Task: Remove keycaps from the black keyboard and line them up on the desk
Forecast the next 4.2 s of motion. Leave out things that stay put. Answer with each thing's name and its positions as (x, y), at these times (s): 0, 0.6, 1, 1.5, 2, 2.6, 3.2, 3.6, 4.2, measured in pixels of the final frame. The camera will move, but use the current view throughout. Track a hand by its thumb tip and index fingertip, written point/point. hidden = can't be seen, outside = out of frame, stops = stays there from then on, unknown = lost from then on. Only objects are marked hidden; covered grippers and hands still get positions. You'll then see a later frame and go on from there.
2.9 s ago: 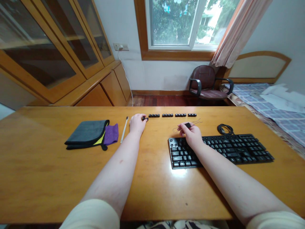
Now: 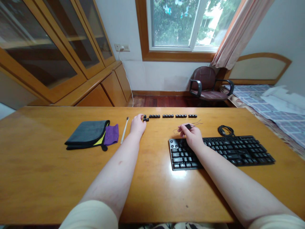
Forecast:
black keyboard: (218, 151) (218, 151) (218, 151) (218, 151) (218, 151) (218, 152) (212, 153) stops
wire keycap puller: (189, 127) (189, 127) (188, 127) (189, 127) (182, 130) (184, 134) (179, 137) (179, 136) (187, 129)
black keycap: hidden hidden hidden hidden hidden hidden (173, 143) (173, 142) (174, 133)
left hand: (144, 121)/(143, 116) (144, 122)/(142, 114) (144, 122)/(143, 114) (144, 121)/(143, 114) (173, 136)/(175, 135) (176, 146)/(180, 143) (168, 144)/(174, 140) (169, 144)/(174, 139) (176, 137)/(178, 131)
right hand: (182, 125)/(179, 129) (181, 125)/(179, 130) (182, 125)/(179, 130) (181, 125)/(180, 128) (177, 131)/(178, 136) (178, 138)/(179, 141) (173, 139)/(172, 140) (174, 136)/(173, 140) (181, 127)/(177, 130)

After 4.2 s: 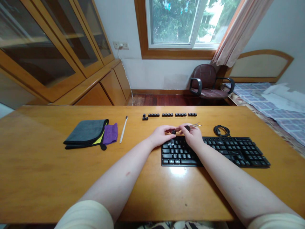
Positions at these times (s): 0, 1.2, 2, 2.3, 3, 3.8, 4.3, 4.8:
black keycap: (173, 132) (172, 131) (160, 124) (156, 123) (156, 123) (150, 118) stops
left hand: (175, 136)/(178, 130) (174, 134)/(170, 129) (162, 126)/(164, 124) (156, 126)/(156, 124) (158, 127)/(156, 123) (154, 125)/(150, 118) stops
right hand: (180, 126)/(177, 129) (176, 131)/(174, 130) (180, 125)/(178, 127) (179, 125)/(178, 128) stops

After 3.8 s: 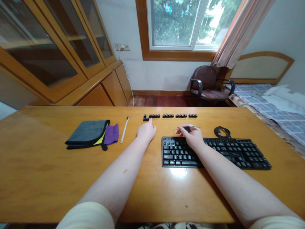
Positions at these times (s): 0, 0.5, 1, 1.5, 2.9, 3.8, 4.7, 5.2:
wire keycap puller: (187, 129) (187, 130) (187, 129) (187, 129) (181, 135) (186, 129) (183, 130) (189, 126)
black keycap: hidden hidden hidden hidden (175, 142) (174, 133) (190, 162) (206, 189)
left hand: (155, 126)/(151, 119) (155, 127)/(151, 119) (156, 127)/(151, 118) (156, 127)/(150, 118) (172, 141)/(175, 138) (174, 136)/(177, 131) (172, 132)/(174, 129) (200, 174)/(208, 175)
right hand: (179, 127)/(179, 130) (179, 127)/(178, 130) (178, 127)/(178, 130) (178, 127)/(179, 130) (174, 135)/(175, 140) (179, 128)/(175, 131) (177, 131)/(175, 131) (182, 128)/(181, 128)

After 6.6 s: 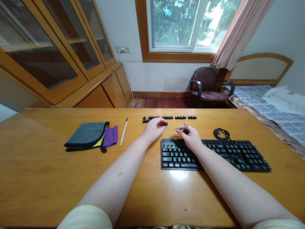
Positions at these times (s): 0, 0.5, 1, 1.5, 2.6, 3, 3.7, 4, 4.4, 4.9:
black keycap: (166, 124) (154, 126) (155, 125) (153, 122) stops
left hand: (165, 127)/(166, 125) (155, 127)/(156, 125) (153, 126)/(154, 123) (152, 124)/(153, 122) (154, 126)/(154, 124) (154, 126)/(154, 120) (153, 126)/(153, 120) (152, 125)/(152, 121) (153, 126)/(153, 125) (154, 126)/(154, 123)

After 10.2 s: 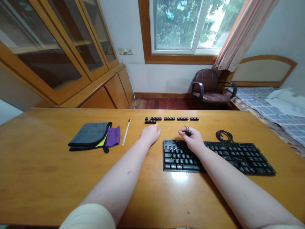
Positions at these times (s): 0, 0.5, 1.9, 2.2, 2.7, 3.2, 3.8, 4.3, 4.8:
left hand: (160, 130)/(157, 125) (160, 129)/(158, 123) (149, 124)/(152, 121) (149, 124)/(152, 121) (152, 125)/(155, 121) stops

